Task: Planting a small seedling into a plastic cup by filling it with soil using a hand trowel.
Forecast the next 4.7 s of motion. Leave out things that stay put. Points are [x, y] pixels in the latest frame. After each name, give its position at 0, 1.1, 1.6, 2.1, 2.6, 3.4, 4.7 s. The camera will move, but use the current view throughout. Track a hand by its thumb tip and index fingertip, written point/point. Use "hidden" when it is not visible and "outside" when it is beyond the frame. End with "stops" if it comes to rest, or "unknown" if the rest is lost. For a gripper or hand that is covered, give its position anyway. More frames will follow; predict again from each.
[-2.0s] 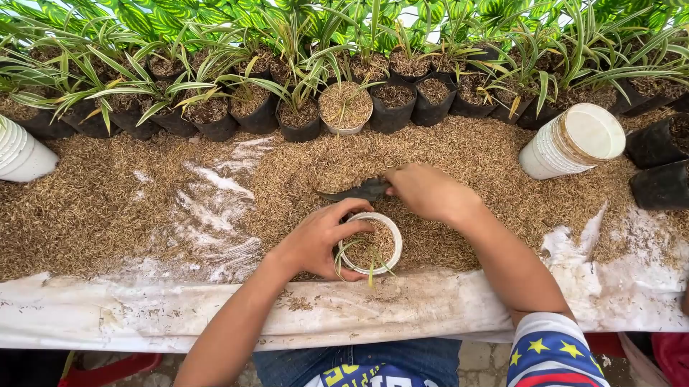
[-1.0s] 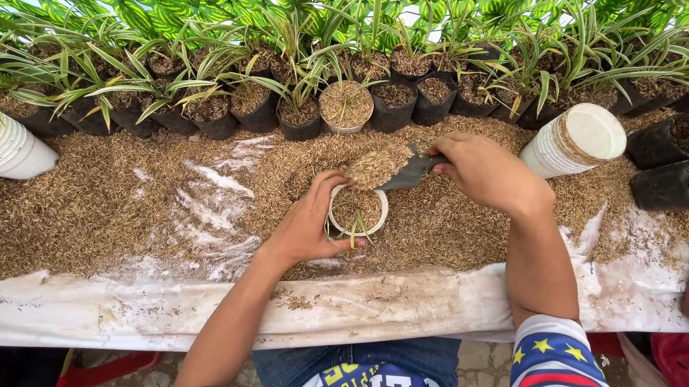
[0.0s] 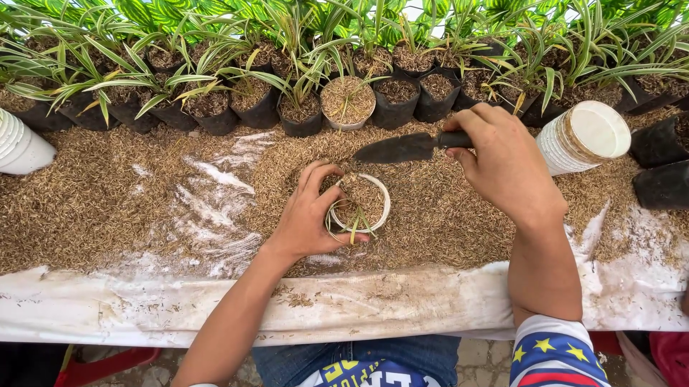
black hand trowel: [415, 146] [410, 112] [405, 138] [416, 154] [403, 145] [392, 159] [403, 146]
left hand: [368, 242]/[344, 207] [351, 231]/[361, 203] [353, 230]/[360, 207] [362, 236]/[350, 208] [367, 239]/[345, 196] [369, 247]/[349, 170] [366, 239]/[355, 172]
right hand: [454, 154]/[450, 132] [387, 160]/[379, 133] [381, 187]/[381, 152] [383, 185]/[385, 167] [371, 175]/[376, 162] [358, 183]/[365, 174] [369, 173]/[377, 161]

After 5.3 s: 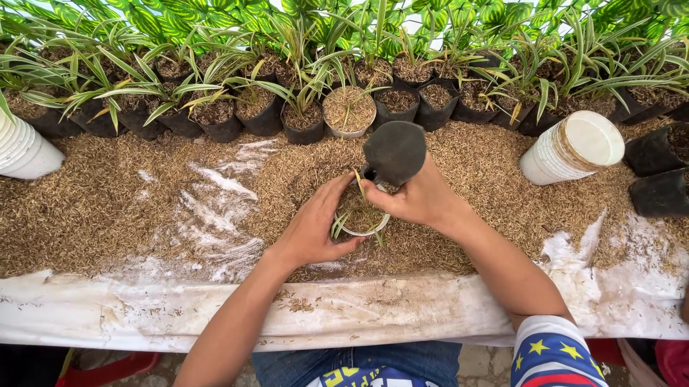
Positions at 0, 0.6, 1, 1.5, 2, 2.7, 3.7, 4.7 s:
black hand trowel: [391, 157] [389, 153] [389, 157] [386, 161] [395, 150] [415, 151] [426, 188] [418, 180]
left hand: [364, 244]/[353, 178] [366, 243]/[350, 174] [366, 241]/[347, 171] [369, 243]/[347, 171] [365, 245]/[347, 173] [370, 254]/[350, 173] [375, 238]/[366, 182] [369, 241]/[369, 207]
right hand: [362, 179]/[365, 171] [361, 180]/[363, 166] [358, 181]/[360, 165] [353, 184]/[357, 168] [363, 180]/[374, 171] [449, 162]/[442, 138] [452, 204]/[452, 189] [438, 204]/[444, 198]

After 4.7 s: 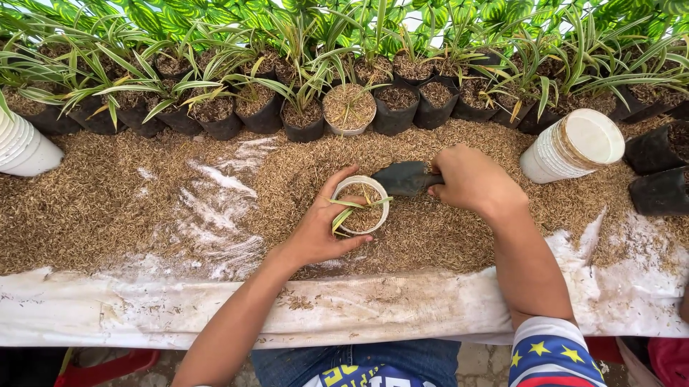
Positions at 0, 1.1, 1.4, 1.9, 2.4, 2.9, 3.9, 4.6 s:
black hand trowel: [417, 178] [393, 172] [403, 165] [404, 175] [400, 165] [391, 113] [405, 171] [393, 169]
white plastic cup with seedling: [358, 205] [357, 220] stops
left hand: [368, 239]/[368, 205] [373, 233]/[366, 221] [371, 226]/[366, 220] [366, 222]/[362, 216] [366, 222]/[360, 217] [365, 221]/[363, 218] [375, 264]/[369, 179] [372, 256]/[361, 168]
right hand: [437, 202]/[443, 196] [421, 188]/[419, 179] [430, 169]/[428, 159] [431, 176]/[426, 163] [434, 168]/[429, 151] [386, 159]/[376, 152] [378, 200]/[384, 187] [366, 196]/[367, 180]

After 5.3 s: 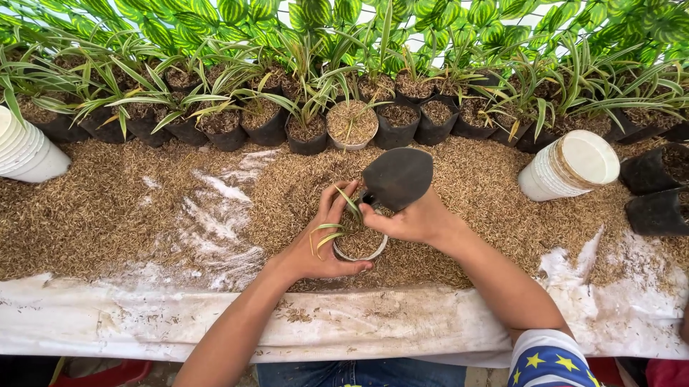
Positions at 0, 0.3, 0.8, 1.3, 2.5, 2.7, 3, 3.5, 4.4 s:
black hand trowel: [393, 182] [385, 176] [389, 180] [383, 180] [399, 179] [394, 172] [373, 175] [383, 175] [362, 171]
right hand: [359, 208]/[362, 200] [360, 204]/[361, 191] [358, 207]/[358, 195] [359, 210]/[367, 199] [371, 204]/[376, 190] [362, 196]/[374, 189] [355, 207]/[364, 204] [355, 202]/[365, 188] [356, 205]/[366, 205]

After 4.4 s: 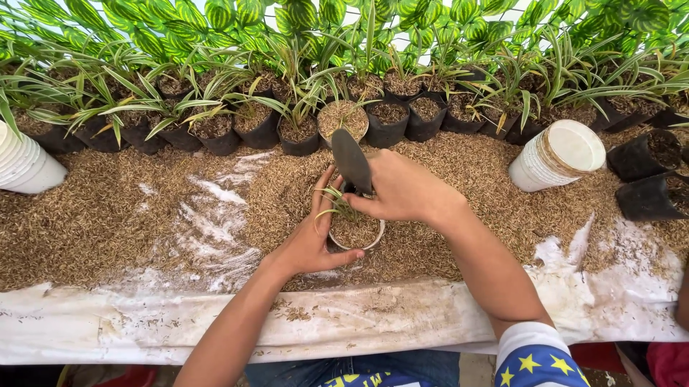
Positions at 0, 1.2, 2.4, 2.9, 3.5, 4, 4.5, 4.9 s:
black hand trowel: [352, 167] [408, 105] [417, 194] [371, 185] [391, 177] [405, 176] [392, 178] [399, 108]
left hand: [367, 259]/[342, 174] [365, 257]/[366, 204] [366, 239]/[366, 221] [369, 256]/[370, 219] [369, 253]/[367, 222] [370, 257]/[369, 222] [368, 255]/[366, 225] [370, 257]/[365, 229]
right hand: [347, 201]/[358, 200] [417, 153]/[417, 137] [442, 204]/[448, 193] [388, 202]/[388, 190] [415, 187]/[414, 176] [434, 178]/[424, 156] [424, 183]/[415, 162] [414, 151]/[407, 132]

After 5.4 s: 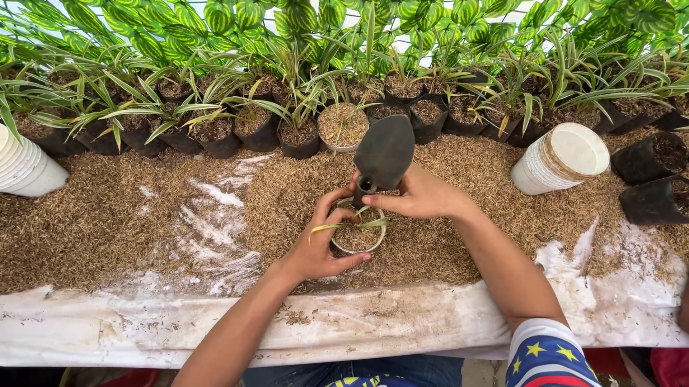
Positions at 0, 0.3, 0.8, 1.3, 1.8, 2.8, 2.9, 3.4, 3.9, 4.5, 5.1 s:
black hand trowel: [380, 160] [394, 161] [399, 174] [395, 171] [409, 161] [383, 164] [379, 167] [386, 168] [382, 170] [385, 175] [410, 168]
left hand: [369, 258]/[358, 223] [367, 260]/[361, 219] [367, 259]/[358, 210] [364, 262]/[355, 200] [364, 259]/[351, 192] [369, 263]/[349, 185] [370, 264]/[347, 185] [370, 260]/[345, 182] [373, 263]/[345, 182] [357, 263]/[349, 188] [364, 251]/[354, 203]
right hand: [358, 196]/[347, 182] [368, 194]/[358, 181] [377, 210]/[371, 200] [367, 204]/[363, 194] [378, 191]/[370, 179] [359, 202]/[350, 182] [357, 202]/[348, 181] [363, 198]/[355, 183] [360, 200]/[353, 182] [358, 205]/[351, 191] [387, 209]/[381, 196]

